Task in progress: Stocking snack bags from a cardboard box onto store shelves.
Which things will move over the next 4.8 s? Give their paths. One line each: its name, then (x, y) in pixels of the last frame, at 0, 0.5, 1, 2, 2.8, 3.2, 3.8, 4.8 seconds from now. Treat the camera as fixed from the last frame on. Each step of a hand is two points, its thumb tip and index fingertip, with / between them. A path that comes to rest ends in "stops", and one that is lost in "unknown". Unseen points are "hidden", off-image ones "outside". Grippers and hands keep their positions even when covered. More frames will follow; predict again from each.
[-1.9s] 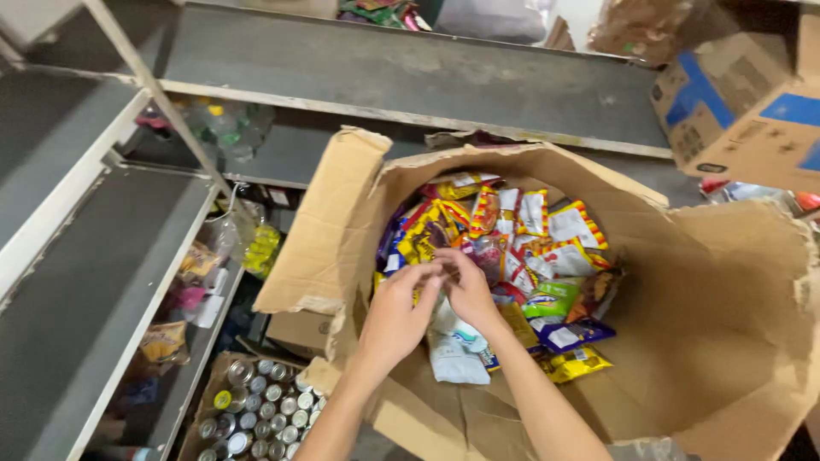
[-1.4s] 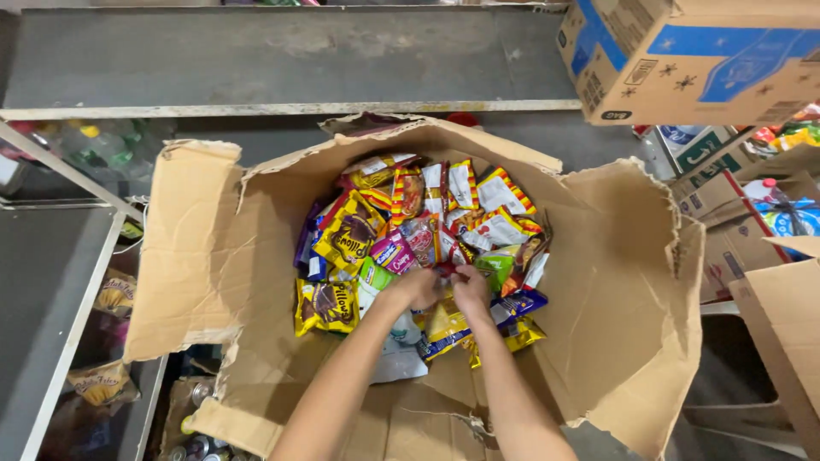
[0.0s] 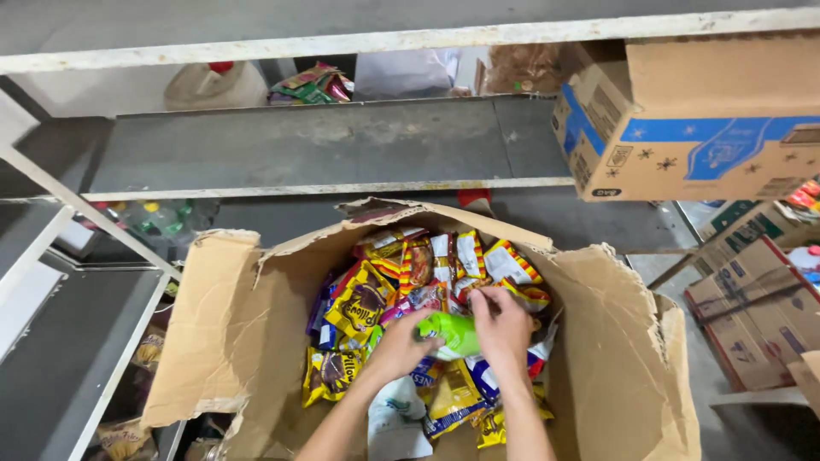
green Magic chips bag: (450, 334) (391, 382) (217, 371) outside outside outside outside outside
left hand: (442, 344)/(438, 313) (342, 394)/(359, 357) (173, 451)/(85, 422) outside outside outside outside (317, 338)/(312, 311)
right hand: (475, 293)/(483, 289) (370, 324)/(355, 322) (173, 363)/(200, 318) outside outside outside outside (346, 310)/(344, 298)

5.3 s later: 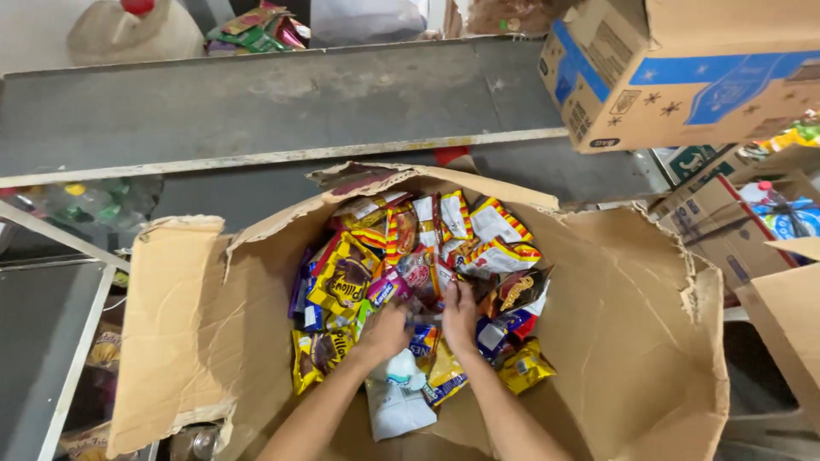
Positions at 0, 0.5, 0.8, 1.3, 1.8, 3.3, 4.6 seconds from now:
striped Oishi prawn crackers bag: (500, 259) (492, 256) (497, 262) (481, 268) (420, 244) outside outside
left hand: (409, 331)/(409, 306) (468, 299)/(473, 292) (468, 282)/(475, 280) (465, 309)/(464, 297) (418, 278)/(403, 247) outside outside
right hand: (451, 284)/(448, 286) (481, 267)/(484, 253) (485, 290)/(484, 275) (440, 288)/(441, 291) (401, 248)/(401, 242) outside outside

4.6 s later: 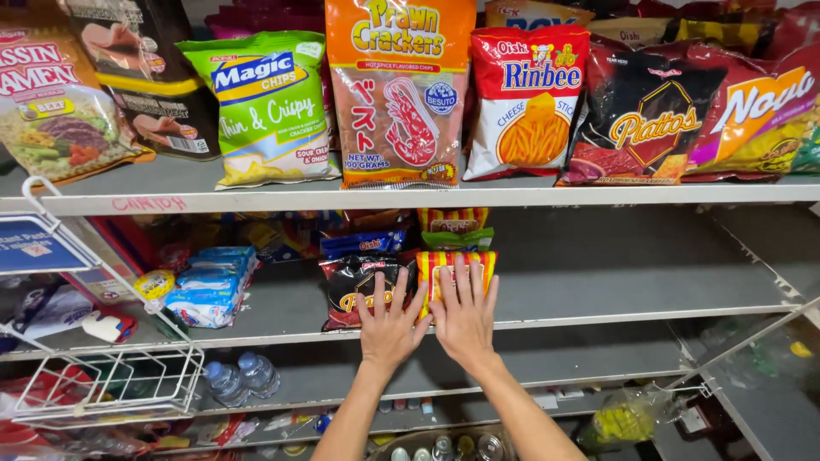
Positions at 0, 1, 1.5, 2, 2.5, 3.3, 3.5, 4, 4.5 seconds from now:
striped Oishi prawn crackers bag: (456, 284) (426, 281) stops
left hand: (430, 316)/(425, 283) outside outside outside outside outside outside outside outside
right hand: (432, 301)/(445, 268) outside outside outside outside outside outside outside outside

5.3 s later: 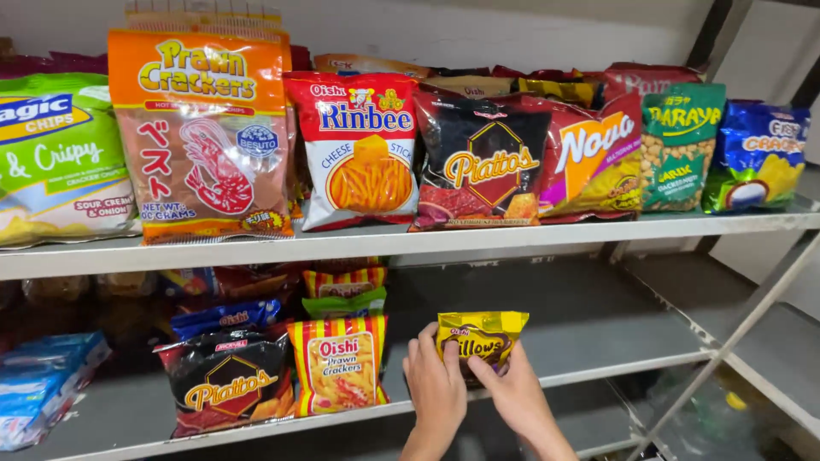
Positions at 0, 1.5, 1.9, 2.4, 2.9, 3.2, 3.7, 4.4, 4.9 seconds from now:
yellow Pillows snack bag: (480, 343) (415, 245) (412, 248) (422, 259) (412, 254) stops
left hand: (450, 342)/(438, 325) (428, 286)/(412, 259) (432, 288)/(413, 264) (436, 290)/(418, 270) (538, 374)/(524, 354) outside outside outside unknown
right hand: (474, 359)/(488, 337) (420, 265)/(421, 236) (417, 280)/(401, 257) (477, 314)/(444, 286) (643, 426)/(621, 379) outside unknown

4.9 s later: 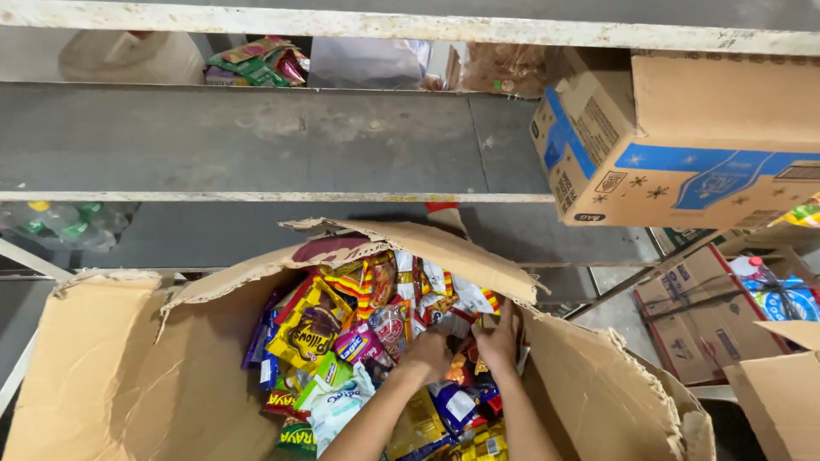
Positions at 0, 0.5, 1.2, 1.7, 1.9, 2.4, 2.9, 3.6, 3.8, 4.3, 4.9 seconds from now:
striped Oishi prawn crackers bag: (475, 298) (453, 307) (443, 314) (354, 315) (275, 355) outside outside outside outside outside outside
left hand: (445, 359)/(441, 349) (444, 326)/(426, 311) (415, 321)/(418, 305) (342, 307)/(317, 299) (250, 365)/(225, 343) outside outside outside outside outside outside
right hand: (473, 325)/(511, 294) (456, 337)/(463, 331) (471, 304)/(448, 301) (389, 290)/(379, 286) (338, 307)/(323, 310) outside outside outside outside outside outside

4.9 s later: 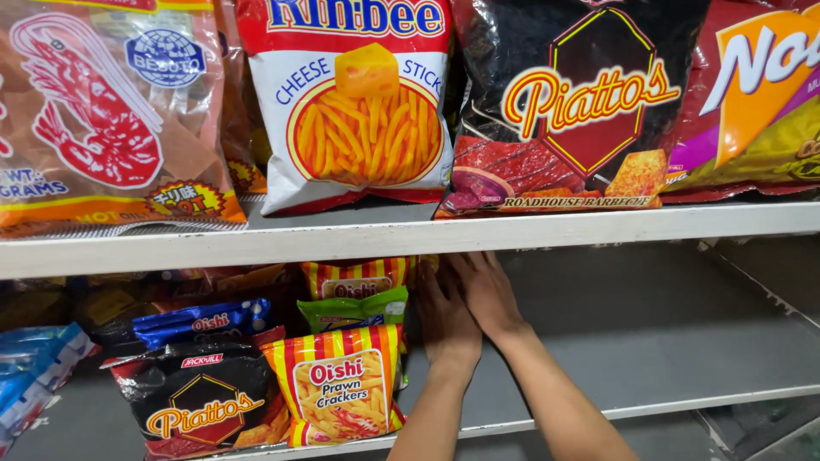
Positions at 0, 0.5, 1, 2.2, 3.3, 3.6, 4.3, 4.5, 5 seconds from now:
left hand: (462, 291)/(435, 259) (475, 334)/(454, 290) outside unknown
right hand: (455, 277)/(446, 251) (514, 369)/(480, 331) outside unknown

